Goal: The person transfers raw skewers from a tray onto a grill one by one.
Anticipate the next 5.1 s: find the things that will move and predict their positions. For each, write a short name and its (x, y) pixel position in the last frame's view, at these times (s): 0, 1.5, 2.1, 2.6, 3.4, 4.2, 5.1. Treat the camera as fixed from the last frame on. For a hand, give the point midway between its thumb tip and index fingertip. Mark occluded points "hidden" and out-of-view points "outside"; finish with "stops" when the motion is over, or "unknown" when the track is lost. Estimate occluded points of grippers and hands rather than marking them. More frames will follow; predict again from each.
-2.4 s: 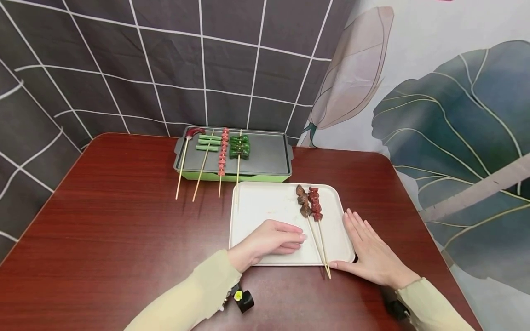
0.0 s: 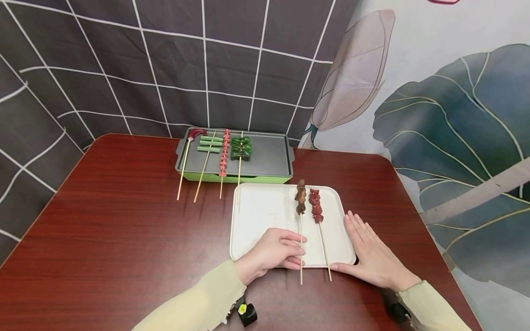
brown meat skewer: (301, 217) (268, 149) (264, 143) (260, 159) stops
left hand: (310, 247) (273, 178) (269, 166) (266, 176) (266, 172) (290, 195) (319, 239)

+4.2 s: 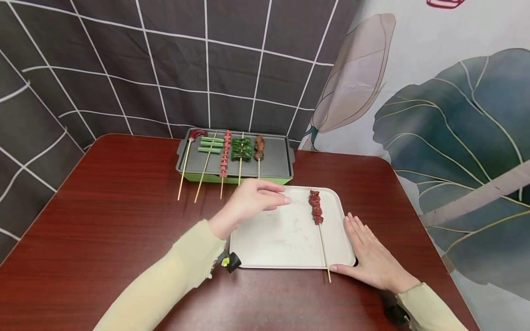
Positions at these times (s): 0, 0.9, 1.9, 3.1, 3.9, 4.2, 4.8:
dark red meat skewer: (319, 225) (319, 225) (319, 225) (315, 223) (321, 224) (321, 216) (303, 180)
left hand: (291, 196) (319, 240) (332, 246) (325, 245) (327, 248) (326, 242) (305, 207)

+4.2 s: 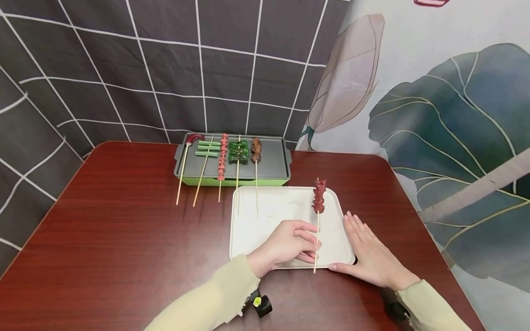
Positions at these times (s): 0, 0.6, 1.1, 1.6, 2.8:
dark red meat skewer: (319, 215) (299, 180) (278, 163) (275, 164) (274, 167)
left hand: (324, 241) (303, 207) (284, 184) (283, 180) (234, 173)

